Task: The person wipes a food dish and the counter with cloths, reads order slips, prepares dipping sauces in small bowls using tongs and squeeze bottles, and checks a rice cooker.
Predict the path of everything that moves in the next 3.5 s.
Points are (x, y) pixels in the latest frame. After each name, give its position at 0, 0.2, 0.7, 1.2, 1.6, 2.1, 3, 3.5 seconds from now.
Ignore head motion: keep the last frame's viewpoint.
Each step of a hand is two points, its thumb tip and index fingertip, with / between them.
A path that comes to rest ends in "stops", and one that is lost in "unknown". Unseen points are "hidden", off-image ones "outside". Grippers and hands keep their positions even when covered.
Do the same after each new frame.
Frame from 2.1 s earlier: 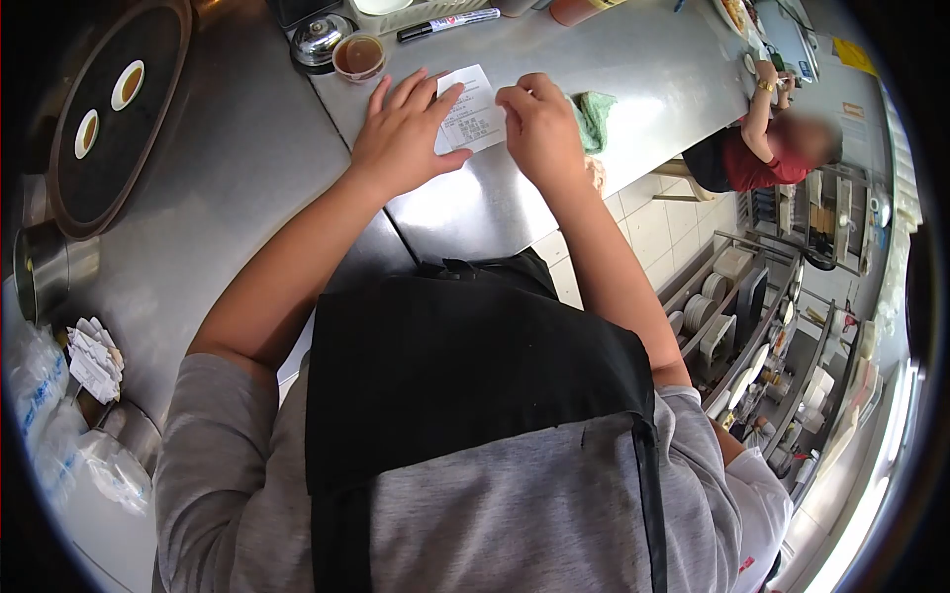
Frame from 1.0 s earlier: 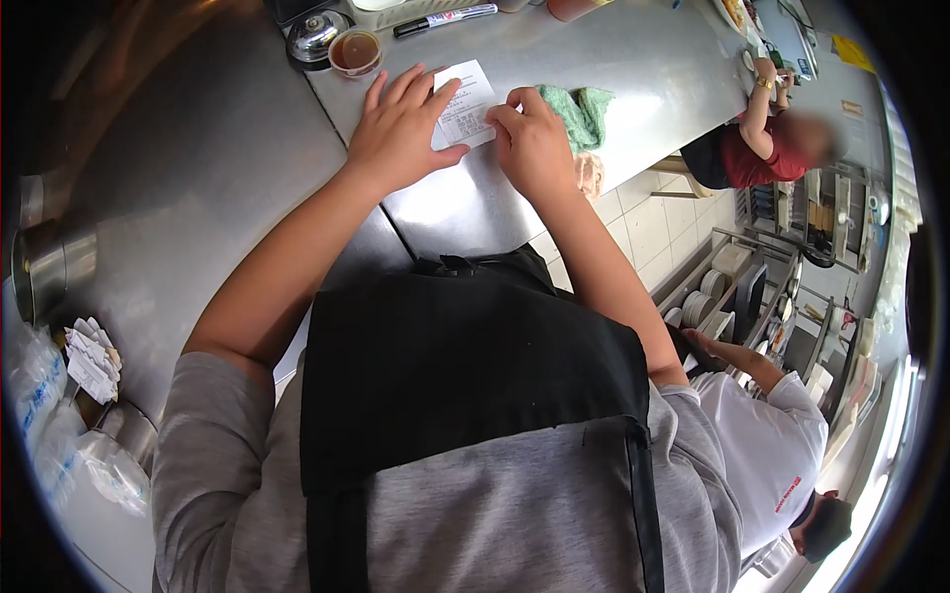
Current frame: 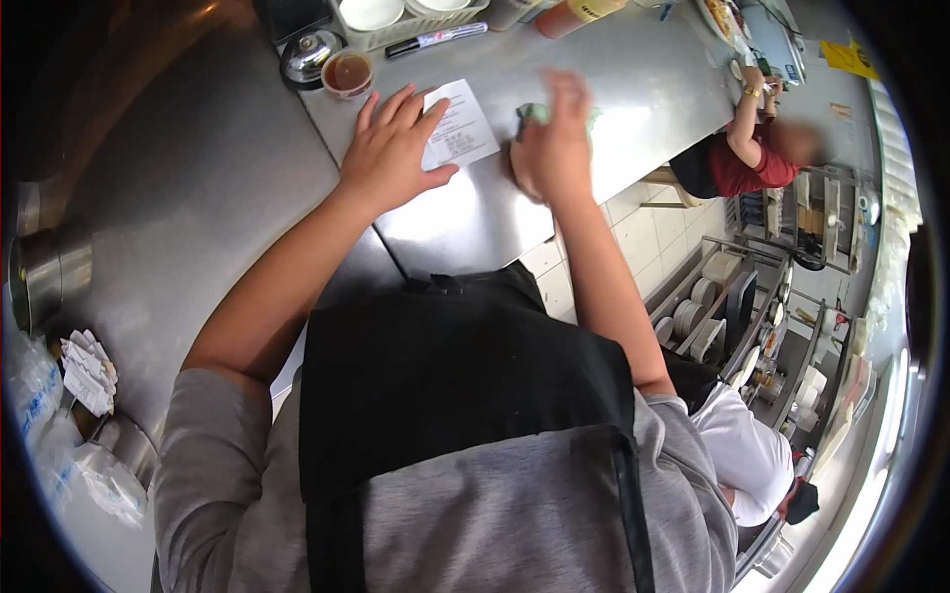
right hand: (534, 119)/(538, 85) (721, 129)/(768, 104) (488, 150)/(489, 145) (489, 147)/(490, 144) (492, 151)/(490, 143) (483, 146)/(481, 140) (471, 156)/(462, 150) (521, 166)/(544, 137)

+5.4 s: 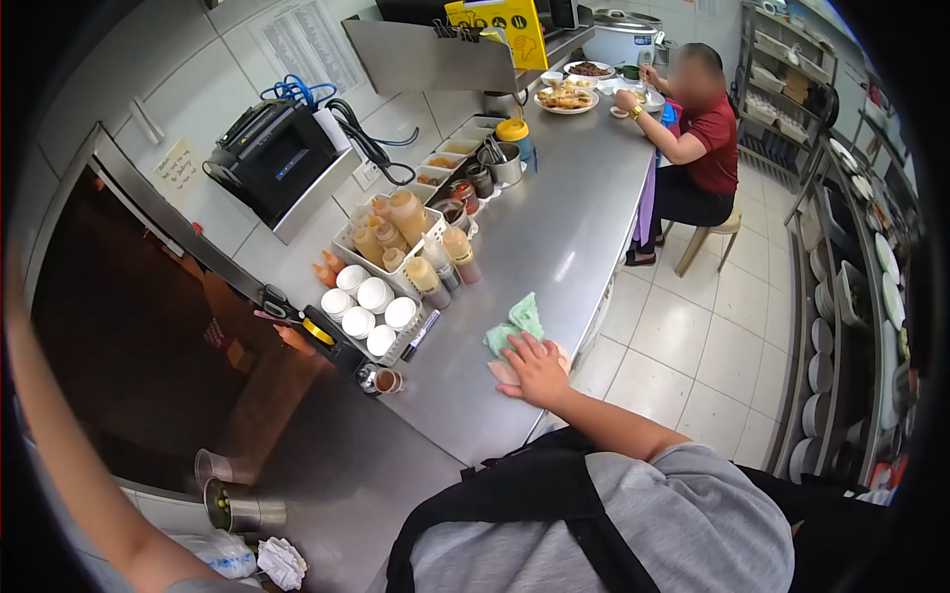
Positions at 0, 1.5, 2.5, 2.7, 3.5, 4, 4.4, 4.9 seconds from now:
green cloth: (515, 325) (483, 433) (455, 407) stops
peach cloth: (522, 371) (490, 405) (553, 418) (575, 392) (551, 364) (532, 390) (493, 360) (518, 350)
right hand: (503, 379)/(504, 349) (466, 394)/(465, 388) (556, 415)/(565, 404) (659, 337)/(626, 331) (614, 346)/(610, 324) (573, 340)/(557, 348) (481, 336)/(478, 325) (687, 428)/(692, 412)

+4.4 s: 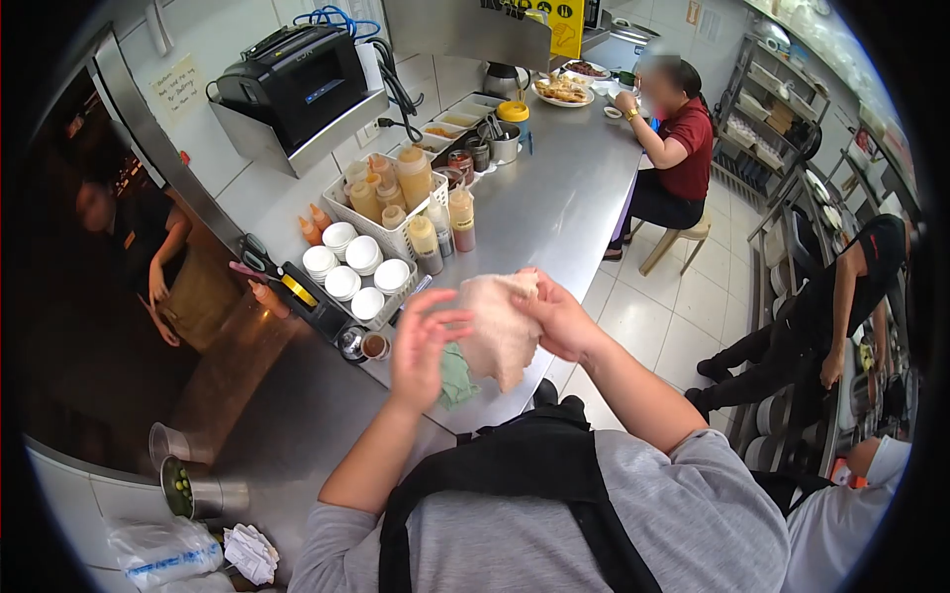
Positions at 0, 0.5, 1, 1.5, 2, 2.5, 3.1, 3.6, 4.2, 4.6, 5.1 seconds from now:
small white sauce bowl: hidden hidden hidden hidden hidden hidden (368, 247) (366, 265) (466, 305) stops
left hand: (444, 326)/(453, 293) (373, 368)/(369, 350) unknown
right hand: (514, 293)/(506, 283) (658, 411)/(662, 397) (558, 328)/(559, 314) (495, 344)/(494, 322) (496, 346)/(493, 323) (496, 345)/(492, 322) (517, 292)/(509, 275) (475, 106)/(476, 106) (508, 113)/(499, 113) (513, 134)/(502, 136) (539, 109)/(535, 103)

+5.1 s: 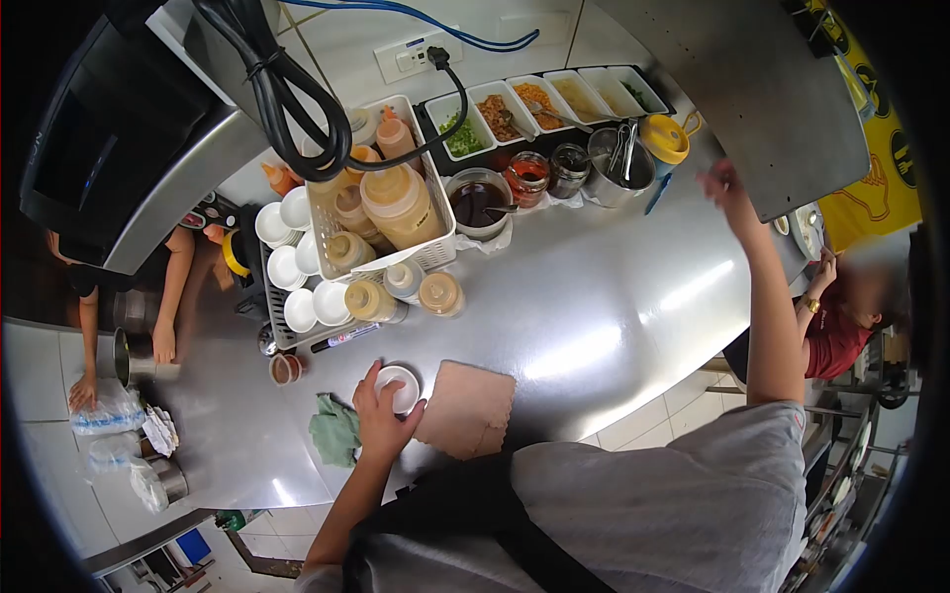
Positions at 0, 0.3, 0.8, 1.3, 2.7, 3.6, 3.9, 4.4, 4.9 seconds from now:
small white sauce bowl: (396, 390) (395, 390) (397, 389) (399, 393) (400, 397) (633, 239) (602, 275) (518, 325) (510, 340)
metal tongs: hidden (656, 121) (586, 93) (616, 84) (620, 97) (694, 277) (671, 313) (582, 347) (645, 172)
left hand: (420, 405)/(400, 385) (420, 404)/(400, 384) (418, 404)/(396, 383) (423, 409)/(386, 376) (423, 412)/(384, 375) (648, 269)/(616, 172) (621, 304)/(620, 234) (549, 349)/(506, 271) (536, 365)/(504, 336)
right hand: (701, 181)/(703, 166) (687, 138)/(688, 127) (596, 90)/(601, 93) (638, 90)/(641, 88) (639, 92)/(644, 88) (705, 315)/(712, 296) (692, 345)/(700, 322) (625, 374)/(626, 349) (662, 177)/(665, 172)

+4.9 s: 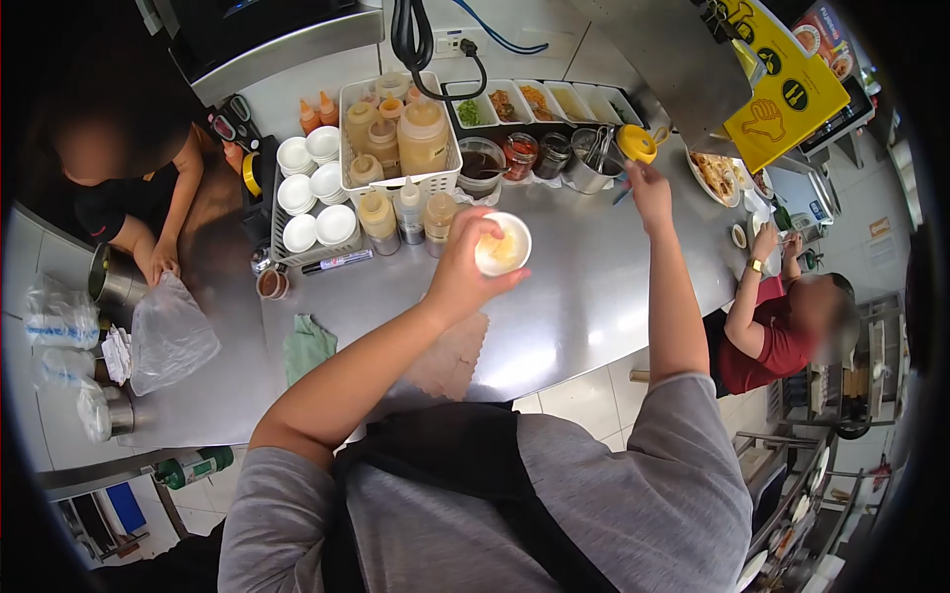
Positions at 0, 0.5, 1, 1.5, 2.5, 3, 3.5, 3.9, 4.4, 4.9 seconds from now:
peach cloth: (450, 356) (450, 356) (425, 347) (377, 380) (377, 380) (377, 380) (377, 380) (377, 380) (377, 380) (421, 355)
small white sauce bowl: (500, 245) (352, 386) (358, 382) (358, 373) (357, 342) (317, 336) (258, 329) (241, 307) stops
squeeze bottle of dark sauce: (365, 170) (365, 170) (365, 170) (365, 168) (423, 370) (383, 343) (308, 331) (266, 271) (373, 164) (372, 169)
left hand: (518, 274)/(497, 237) (370, 406)/(345, 383) (349, 404)/(341, 389) (358, 405)/(341, 349) (357, 379)/(318, 303) (318, 373)/(273, 300) (263, 356)/(213, 301) (248, 325)/(202, 287) (245, 327)/(197, 303) (288, 382)/(280, 362)
right hand: (629, 163)/(632, 163) (488, 307)/(488, 287) (409, 363)/(403, 326) (362, 169)/(376, 155) (357, 367)/(388, 340) (330, 388)/(344, 336) (267, 371)/(281, 324) (251, 244)/(262, 222) (344, 185)/(371, 155) (403, 351)/(403, 335)

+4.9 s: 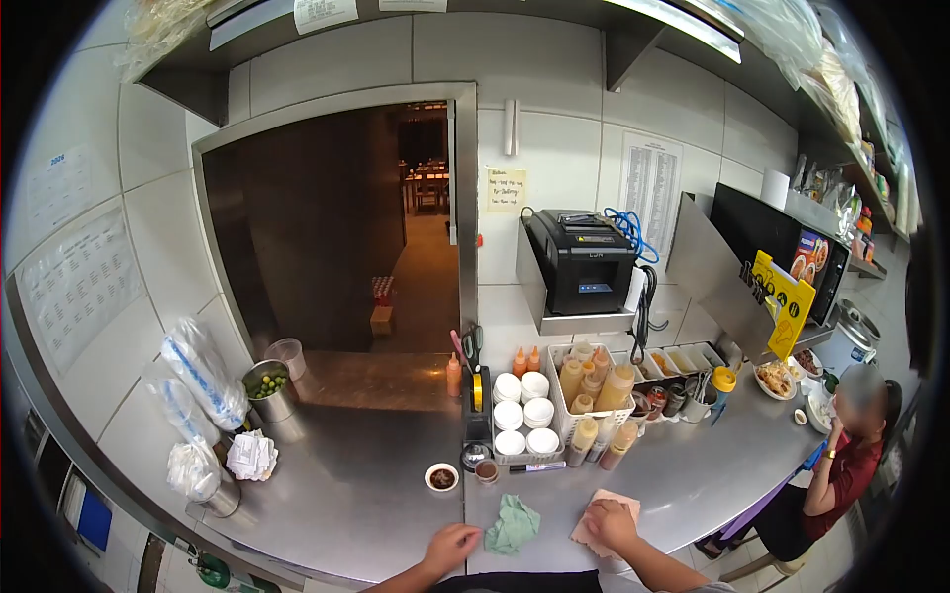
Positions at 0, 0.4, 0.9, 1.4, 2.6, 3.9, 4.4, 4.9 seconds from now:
green cloth: (512, 525) (538, 517) (557, 534) stops
small white sauce bowl: hidden hidden hidden (514, 413) (517, 422) (530, 491) (530, 491) (503, 503)
small white sauce bowl: hidden hidden hidden hidden (518, 426) (534, 523) (529, 521) (455, 549)
left hand: (477, 544)/(476, 528) (533, 534)/(536, 525) (546, 477)/(551, 457) (516, 413)/(518, 410) (528, 448)/(528, 440) (527, 527)/(514, 503) (520, 515)/(511, 503) (450, 542)/(443, 526)
right hand: (585, 526)/(586, 515) (589, 529)/(591, 521) (591, 527)/(592, 518) (594, 526)/(594, 513) (614, 373)/(615, 367) (533, 489)/(537, 486) (534, 514)/(532, 512) (516, 498)/(514, 493)

